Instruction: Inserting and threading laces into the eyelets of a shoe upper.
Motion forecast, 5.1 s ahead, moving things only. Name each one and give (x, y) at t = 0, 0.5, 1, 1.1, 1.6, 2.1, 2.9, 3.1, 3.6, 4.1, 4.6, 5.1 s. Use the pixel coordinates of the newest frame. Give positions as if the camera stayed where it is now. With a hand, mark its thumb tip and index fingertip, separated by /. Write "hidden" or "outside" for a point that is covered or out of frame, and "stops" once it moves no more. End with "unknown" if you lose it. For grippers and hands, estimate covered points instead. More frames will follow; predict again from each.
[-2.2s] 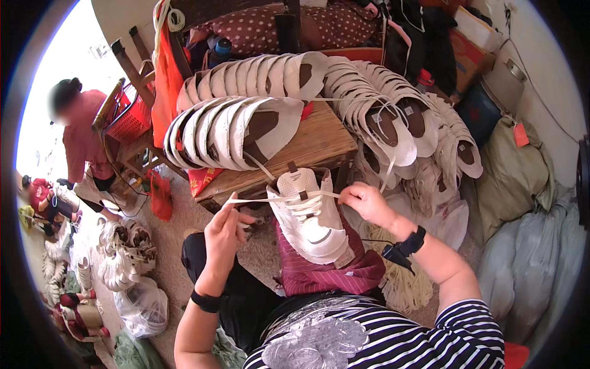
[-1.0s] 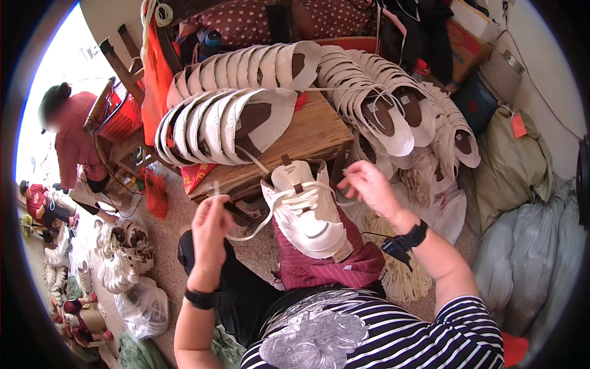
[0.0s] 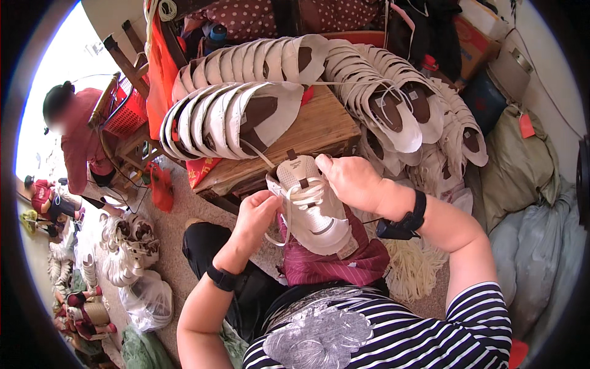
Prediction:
left hand: (279, 197)/(283, 207) (278, 195)/(272, 195) (284, 193)/(278, 191) (284, 187)/(278, 187) (274, 157)/(282, 159) (254, 174)/(265, 176) (261, 192)/(264, 197) (266, 193)/(268, 200) (266, 195)/(265, 203) (268, 191)/(271, 201) (274, 190)/(272, 198) (277, 182)/(283, 196)
right hand: (328, 175)/(328, 169) (333, 173)/(330, 166) (321, 175)/(323, 171) (317, 170)/(319, 169) (295, 154)/(291, 163) (329, 138)/(323, 133) (337, 170)/(336, 165) (334, 172)/(331, 166) (332, 174)/(325, 164) (330, 170)/(325, 163) (332, 173)/(331, 166) (326, 169)/(328, 168)

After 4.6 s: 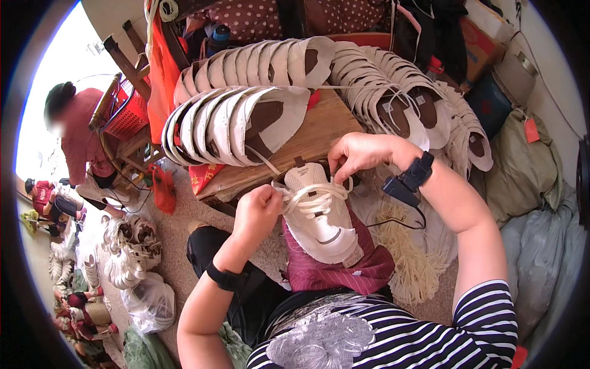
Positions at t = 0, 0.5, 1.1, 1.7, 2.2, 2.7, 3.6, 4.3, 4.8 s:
white shoe upper: (319, 216) (322, 216) (321, 218) (320, 219) (321, 220) (322, 222) (323, 210) (424, 164) (341, 167)
white shoelace: (312, 197) (315, 197) (301, 204) (295, 207) (296, 209) (298, 209) (323, 201) (399, 185) hidden
left hand: (279, 197)/(277, 205) (283, 189)/(289, 204) (280, 191)/(286, 199) (275, 191)/(280, 199) (270, 191)/(274, 202) (275, 194)/(277, 199) (284, 202)/(276, 178) (289, 173)/(292, 174) (293, 168)/(299, 168)
right hand: (339, 180)/(337, 173) (332, 176)/(334, 175) (294, 188)/(288, 185) (291, 191)/(285, 186) (291, 195)/(286, 190) (290, 191)/(292, 188) (345, 156)/(330, 166) (498, 164)/(393, 117) (347, 144)/(303, 161)

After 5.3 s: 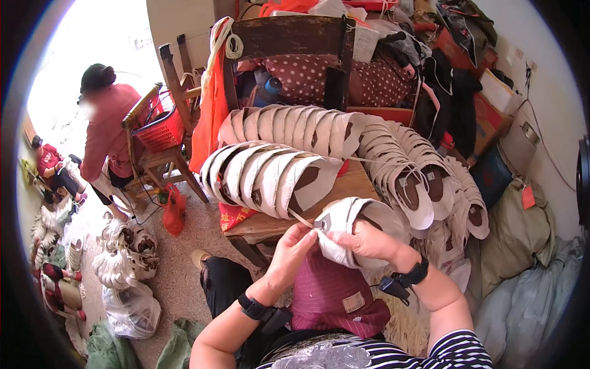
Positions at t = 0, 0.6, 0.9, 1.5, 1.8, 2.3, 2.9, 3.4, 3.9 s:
white shoe upper: (358, 229) (324, 182) (330, 186) stops
white bundling string: (302, 220) (303, 229) (314, 222) (334, 196) (340, 211) (351, 215) (321, 222) (324, 222) (332, 228)
left hand: (314, 232)/(317, 225) (309, 245)/(316, 240) (312, 220)/(327, 226) (308, 210)/(323, 218) (306, 212)/(321, 222) (307, 212)/(320, 222) (308, 214)/(319, 222) (312, 216)/(324, 224) (255, 254)/(266, 255)
right hand: (330, 237)/(322, 230) (281, 210)/(287, 185) (311, 217)/(319, 195) (346, 214)/(340, 215) (354, 233)/(348, 223) (362, 223)/(351, 217) (377, 163)/(375, 160) (436, 152)/(434, 152) (361, 218)/(360, 214)

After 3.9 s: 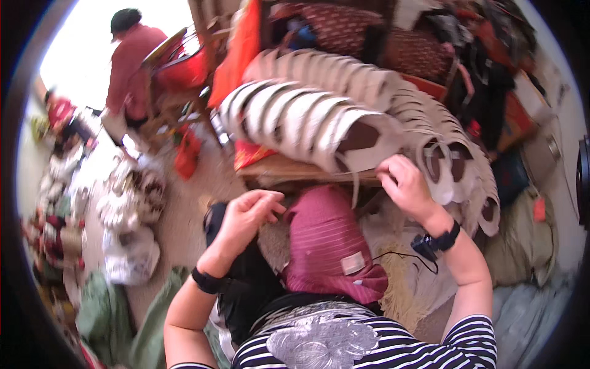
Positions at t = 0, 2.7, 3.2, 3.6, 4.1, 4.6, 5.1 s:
white shoe upper: (360, 140) (360, 140) (360, 140) (360, 140) (360, 140) (359, 136) (365, 130)
white shoe upper: hidden (301, 277) (327, 233) (344, 225) (340, 238) (337, 230) (339, 229)
white bundling string: (354, 180) (354, 180) (354, 180) (354, 180) (354, 180) (331, 158) (374, 164)
left hand: (270, 196)/(280, 199) (244, 270)/(255, 240) (249, 196)/(292, 210) (333, 226)/(316, 182) (328, 224)/(314, 185) (323, 217)/(311, 186) (324, 216)/(308, 183)

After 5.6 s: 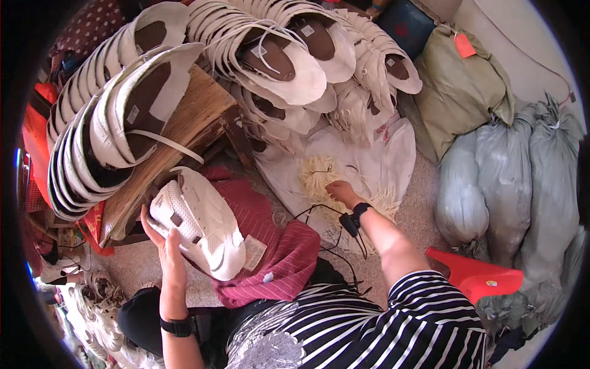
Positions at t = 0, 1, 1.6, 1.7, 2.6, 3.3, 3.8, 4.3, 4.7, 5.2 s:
white shoelace: hidden hidden (336, 175) (322, 173) (200, 259) (207, 228) stops
left hand: (171, 229)/(144, 207) (174, 228)/(146, 205) (175, 247)/(157, 225) (171, 250)/(153, 230) (189, 256)/(196, 242) (202, 245)/(200, 230) (206, 247)/(202, 230) stops
right hand: (327, 186)/(326, 188) (339, 183)/(342, 184) (335, 164)/(335, 167) (323, 162)/(320, 163) (218, 271)/(209, 264) (219, 220)/(217, 214) (215, 223)/(216, 217) (217, 227)/(219, 221) stops

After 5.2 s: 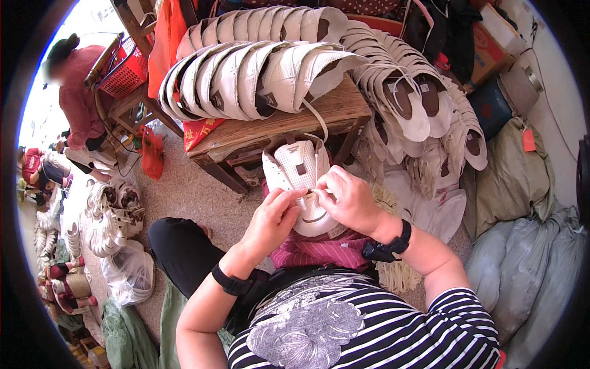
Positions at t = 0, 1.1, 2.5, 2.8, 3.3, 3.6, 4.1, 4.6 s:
white shoelace: (311, 191) (307, 197) (291, 197) (317, 190) (311, 192) (311, 192) (315, 191) (305, 195)
left hand: (297, 210)/(304, 192) (302, 207)/(302, 195) (120, 246)/(121, 246) (177, 205)/(181, 192) (282, 196)/(279, 196) (292, 202)/(294, 208) (292, 196)/(287, 198) (286, 204)/(285, 190)
right hand: (322, 194)/(324, 188) (314, 194)/(320, 188) (410, 188)/(407, 190) (448, 191)/(445, 188) (349, 179)/(342, 168) (330, 187)/(328, 184) (334, 184)/(333, 184) (322, 191)/(323, 195)

